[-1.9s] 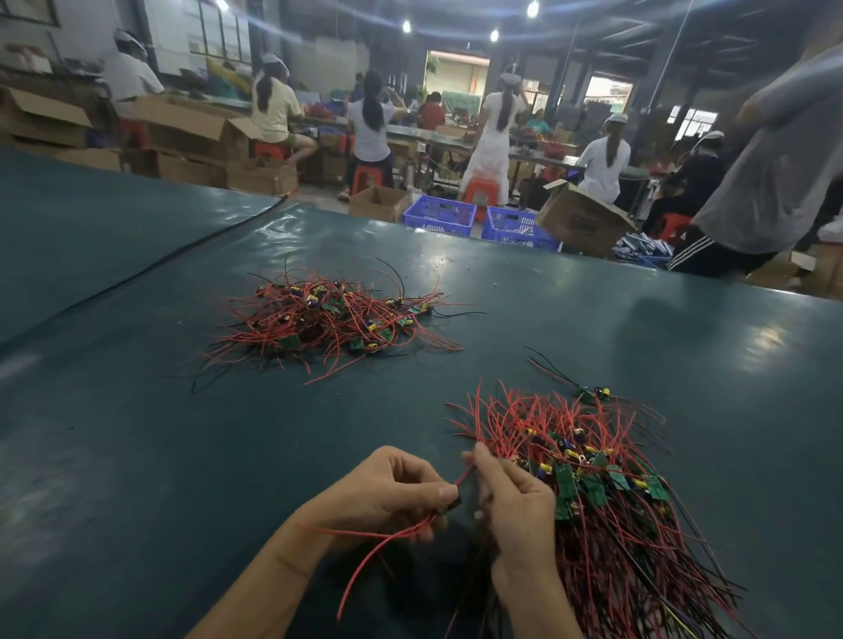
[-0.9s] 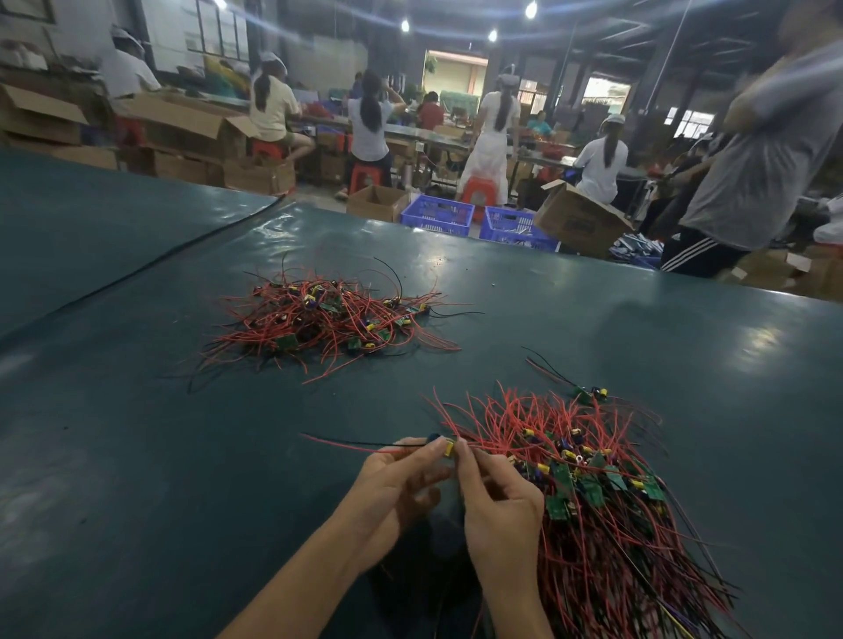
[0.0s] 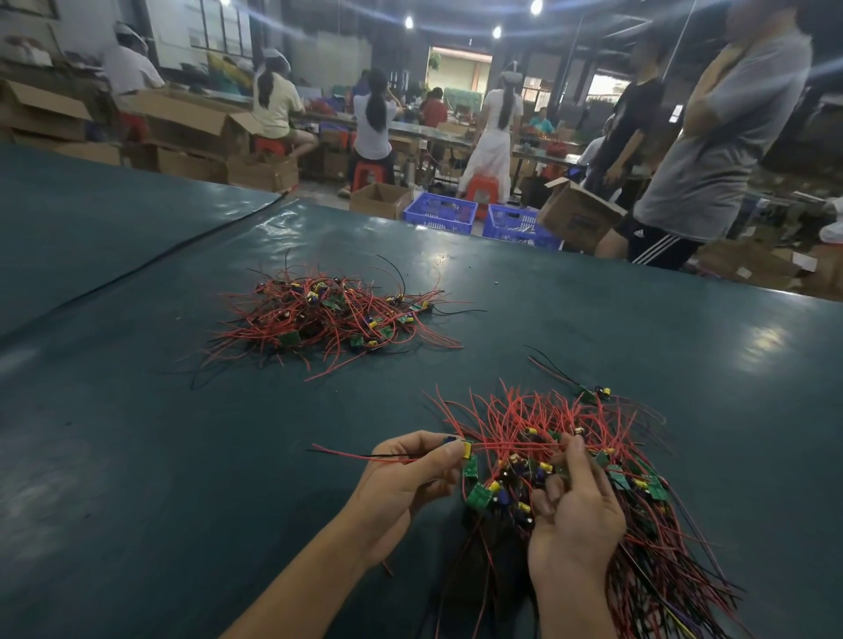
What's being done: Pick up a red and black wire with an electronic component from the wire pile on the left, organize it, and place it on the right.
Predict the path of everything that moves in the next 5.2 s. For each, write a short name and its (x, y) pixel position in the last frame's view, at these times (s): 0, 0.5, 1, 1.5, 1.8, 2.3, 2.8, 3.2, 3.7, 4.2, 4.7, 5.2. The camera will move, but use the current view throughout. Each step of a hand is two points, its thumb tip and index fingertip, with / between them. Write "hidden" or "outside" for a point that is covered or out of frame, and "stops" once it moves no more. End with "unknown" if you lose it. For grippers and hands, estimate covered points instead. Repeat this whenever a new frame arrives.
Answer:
small circuit board with red and black wires: (461, 448) (467, 458) (456, 440) (479, 487) (476, 493) hidden hidden hidden hidden hidden hidden hidden
small circuit board with red and black wires: hidden hidden hidden hidden hidden hidden hidden (305, 328) (315, 327) (434, 393) (469, 453) (447, 461)
left hand: (463, 456)/(466, 452) (480, 467)/(470, 462) (463, 451)/(462, 441) (452, 495)/(482, 480) (438, 476)/(458, 471) (341, 342)/(335, 315) (336, 341)/(327, 308) (314, 354)/(303, 351) (323, 334)/(317, 355) (404, 409)/(419, 405) (430, 445)/(433, 437) (453, 443)/(457, 485)
right hand: (572, 439)/(561, 440) (525, 434)/(510, 433) (468, 441)/(451, 450) (489, 450)/(494, 439) (481, 467)/(504, 426) (448, 468)/(442, 445) (442, 466)/(441, 440) (442, 465)/(441, 436) (442, 465)/(442, 436) (445, 452)/(440, 443) (473, 440)/(462, 443) (460, 442)/(442, 449)

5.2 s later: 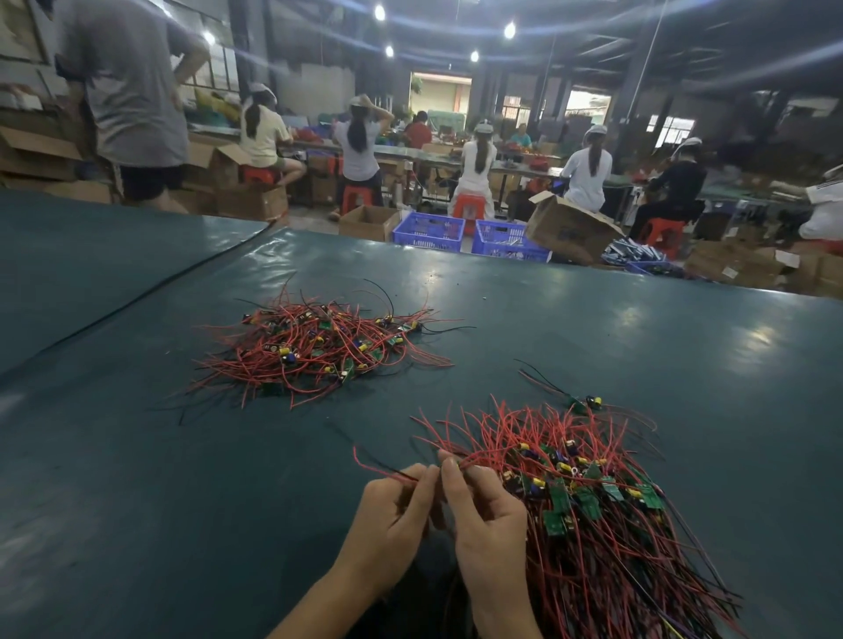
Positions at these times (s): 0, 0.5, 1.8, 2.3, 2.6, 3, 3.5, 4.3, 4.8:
small circuit board with red and black wires: (436, 485) (439, 489) (409, 452) (426, 524) (443, 526) (447, 564) (441, 531) hidden hidden
left hand: (440, 466)/(448, 509) (450, 465)/(451, 499) (424, 457)/(432, 458) (440, 498)/(425, 532) (464, 507)/(435, 537) (469, 563)/(442, 572) (462, 526)/(429, 546) (391, 427)/(430, 449) (316, 372)/(298, 349)
right hand: (447, 465)/(432, 472) (452, 462)/(438, 463) (518, 456)/(503, 446) (445, 473)/(411, 494) (442, 475)/(422, 487) (525, 452)/(495, 448) (475, 461)/(450, 472) (521, 465)/(484, 461) (457, 468)/(475, 427)

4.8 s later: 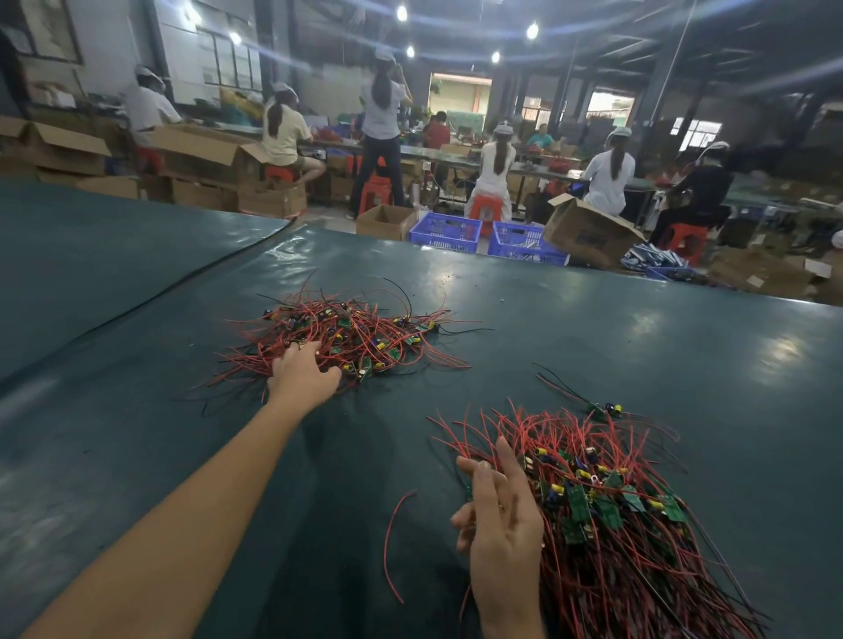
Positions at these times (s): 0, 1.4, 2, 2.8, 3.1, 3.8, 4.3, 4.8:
small circuit board with red and black wires: hidden (390, 416) (438, 471) (457, 480) (441, 470) (456, 478) (419, 440) (438, 501)
left hand: (334, 369)/(317, 345) (390, 432)/(387, 407) (442, 476)/(445, 460) (454, 481)/(454, 478) (439, 470)/(444, 471) (448, 474)/(452, 473) (418, 456)/(426, 439) (455, 483)/(456, 449)
right hand: (476, 469)/(495, 429) (444, 476)/(433, 473) (472, 466)/(466, 473) (472, 466)/(454, 468) (506, 462)/(481, 453) (474, 465)/(456, 463) (524, 465)/(502, 456) (462, 472)/(436, 477)

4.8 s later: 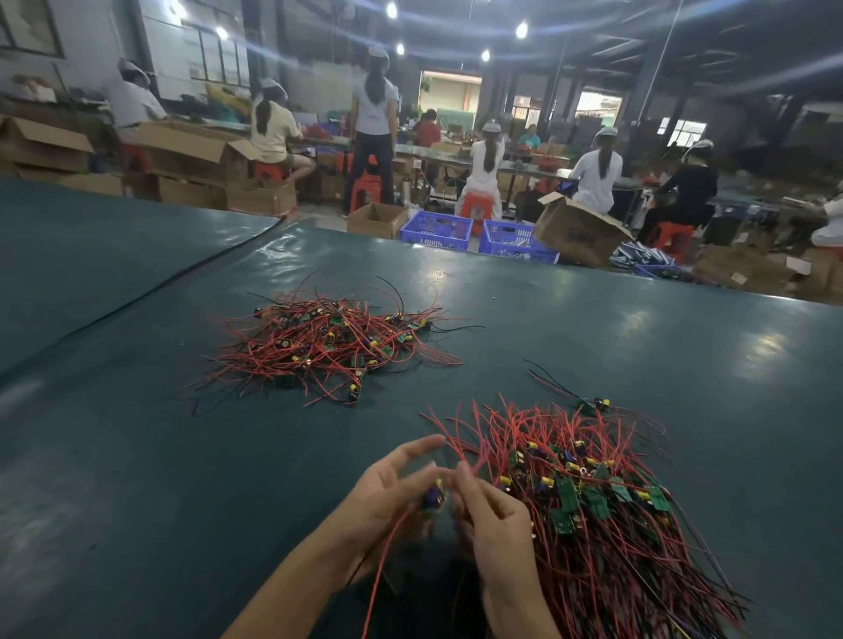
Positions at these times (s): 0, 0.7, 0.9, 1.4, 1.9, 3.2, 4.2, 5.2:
small circuit board with red and black wires: (432, 495) (457, 562) (448, 518) (464, 562) (480, 482) hidden hidden hidden
small circuit board with red and black wires: (354, 390) (354, 390) (354, 390) (354, 390) (354, 390) (463, 496) (450, 497) (435, 472)
left hand: (448, 477)/(449, 445) (471, 565)/(457, 568) (462, 510)/(450, 525) (473, 572)/(468, 568) (482, 460)/(476, 469) (460, 485)/(481, 422) (469, 478)/(466, 488) (442, 459)/(439, 484)
right hand: (455, 467)/(430, 471) (526, 456)/(493, 457) (477, 460)/(456, 472) (529, 458)/(516, 458) (539, 452)/(524, 451) (467, 462)/(462, 452) (462, 461)/(444, 481) (546, 459)/(532, 437)

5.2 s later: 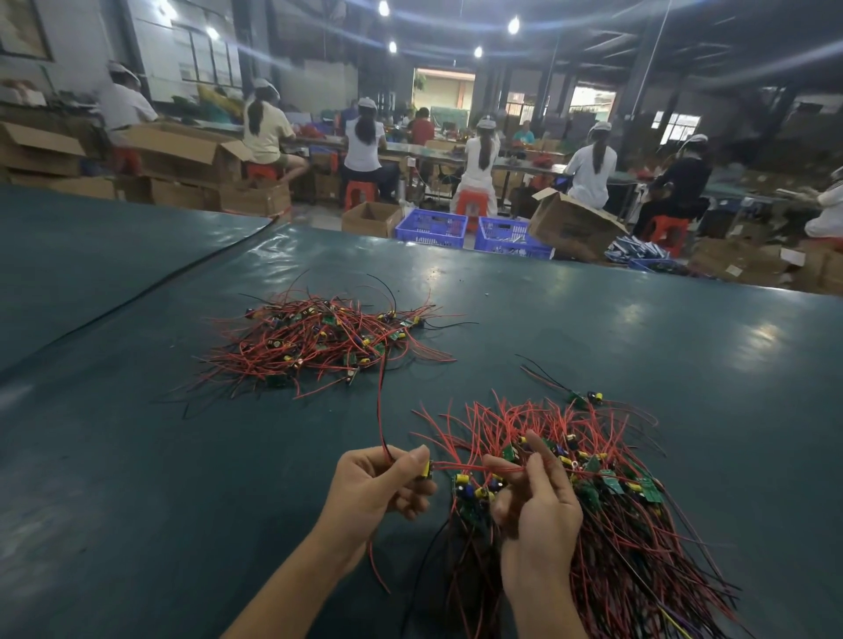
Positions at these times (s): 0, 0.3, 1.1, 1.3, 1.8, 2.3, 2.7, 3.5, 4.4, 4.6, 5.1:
small circuit board with red and black wires: (423, 469) (418, 468) (432, 476) (421, 470) (422, 460) (356, 430) (433, 486) (429, 468) (420, 471) (427, 482) (424, 479)
left hand: (430, 455)/(427, 481) (425, 452)/(424, 477) (441, 467)/(436, 485) (429, 457)/(425, 478) (427, 452)/(428, 462) (361, 407)/(375, 427) (446, 473)/(443, 505) (430, 448)/(454, 472) (432, 455)/(431, 492) (446, 472)/(428, 506) (446, 468)/(423, 504)
right hand: (536, 454)/(521, 432) (549, 448)/(519, 434) (490, 444)/(466, 437) (496, 448)/(505, 419) (531, 458)/(513, 444) (529, 452)/(470, 442) (452, 459)/(438, 459) (459, 458)/(448, 450) (463, 449)/(442, 464) (441, 462)/(417, 477) (541, 452)/(513, 446)

